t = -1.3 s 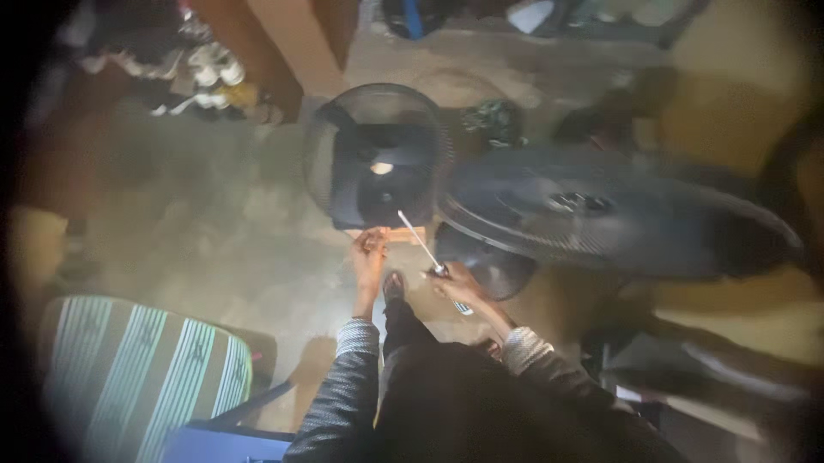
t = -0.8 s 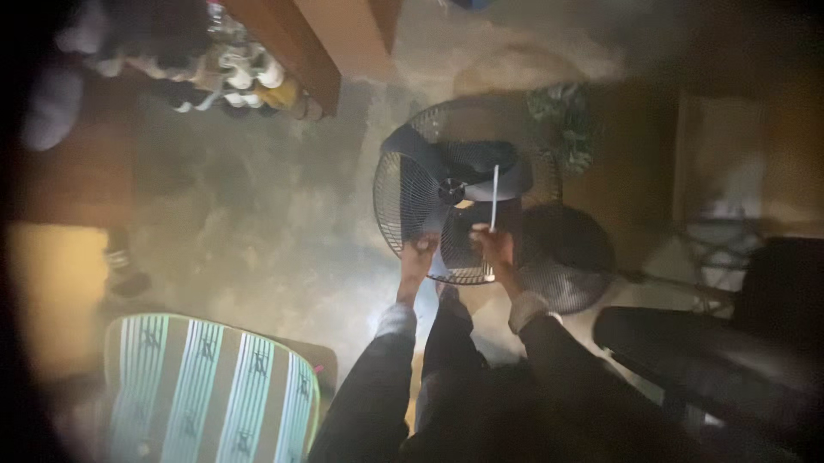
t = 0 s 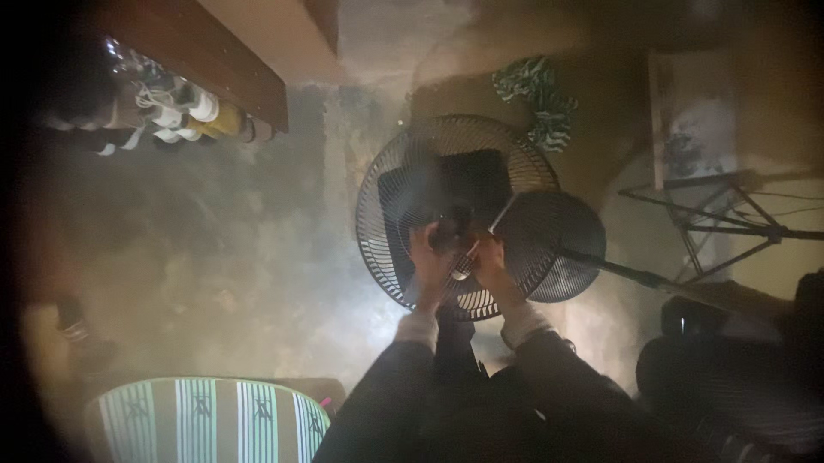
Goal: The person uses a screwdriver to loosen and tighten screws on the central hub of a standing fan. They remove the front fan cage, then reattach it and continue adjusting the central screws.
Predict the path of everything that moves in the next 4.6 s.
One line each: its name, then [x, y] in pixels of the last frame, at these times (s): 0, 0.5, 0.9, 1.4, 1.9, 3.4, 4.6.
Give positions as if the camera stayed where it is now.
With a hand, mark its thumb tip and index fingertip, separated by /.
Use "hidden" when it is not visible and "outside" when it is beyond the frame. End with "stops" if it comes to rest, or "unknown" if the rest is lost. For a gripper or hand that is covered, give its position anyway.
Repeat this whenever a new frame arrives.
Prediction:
screwdriver with flag-patterned handle: [482, 240] [482, 226] [514, 247] [499, 260] [514, 338] outside outside
dark three-bladed fan propeller: [445, 233] [453, 231] [435, 209] [420, 225] stops
left hand: [458, 236]/[435, 221] [466, 245]/[454, 235] [429, 221]/[426, 218] [453, 269]/[451, 254] [502, 367]/[497, 362] [687, 396]/[687, 372] [697, 377]/[697, 357]
right hand: [469, 237]/[468, 238] [473, 238]/[469, 233] [497, 251]/[487, 244] [489, 264]/[475, 262] [507, 353]/[488, 341] outside outside

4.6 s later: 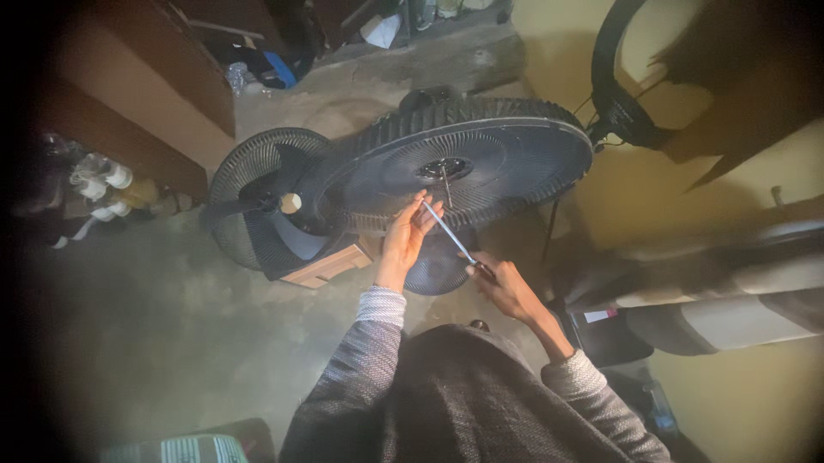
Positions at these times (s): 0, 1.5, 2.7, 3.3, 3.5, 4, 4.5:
screwdriver with flag-patterned handle: [463, 251] [451, 236] [447, 213] [445, 213] [442, 214] stops
left hand: [415, 200]/[425, 194] [431, 178]/[442, 177] [433, 180]/[441, 178] [440, 182]/[445, 178] [442, 184]/[442, 183] [445, 184]/[444, 184] [437, 183]/[439, 182]
right hand: [469, 272]/[462, 257] [449, 239]/[442, 235] [455, 229]/[445, 229] [456, 230]/[440, 231] [444, 232]/[437, 237] [438, 236]/[437, 240] [445, 233]/[436, 241]

